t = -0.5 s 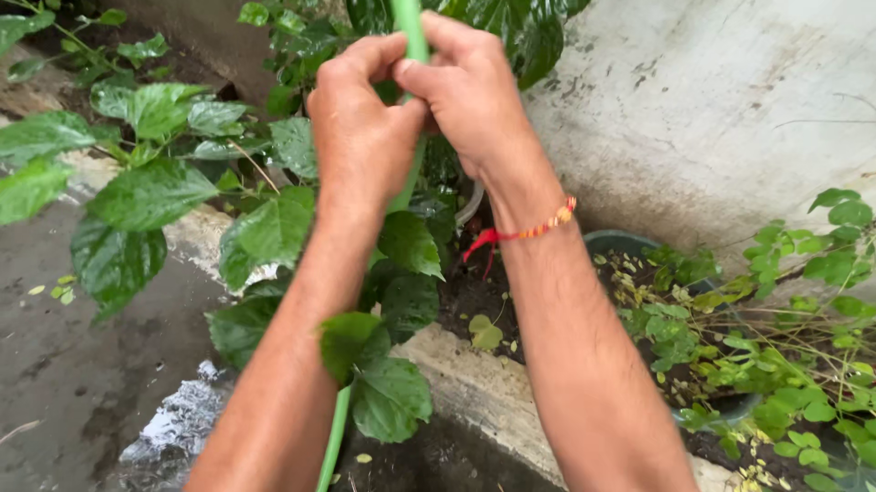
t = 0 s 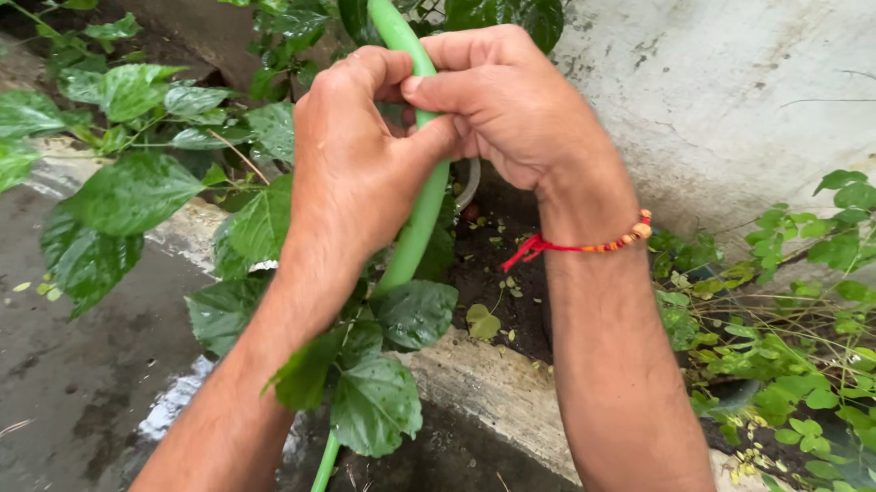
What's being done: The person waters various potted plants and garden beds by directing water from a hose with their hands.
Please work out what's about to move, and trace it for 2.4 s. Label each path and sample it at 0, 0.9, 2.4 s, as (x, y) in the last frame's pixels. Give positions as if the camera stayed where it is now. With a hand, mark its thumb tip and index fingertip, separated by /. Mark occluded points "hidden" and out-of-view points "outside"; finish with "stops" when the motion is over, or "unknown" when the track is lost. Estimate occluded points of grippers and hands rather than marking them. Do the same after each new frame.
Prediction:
green garden hose: (427, 202) (412, 153) (103, 157)
left hand: (442, 111)/(417, 73) (428, 91)/(417, 37) (193, 34)/outside
right hand: (413, 82)/(394, 80) (409, 62)/(404, 57) outside

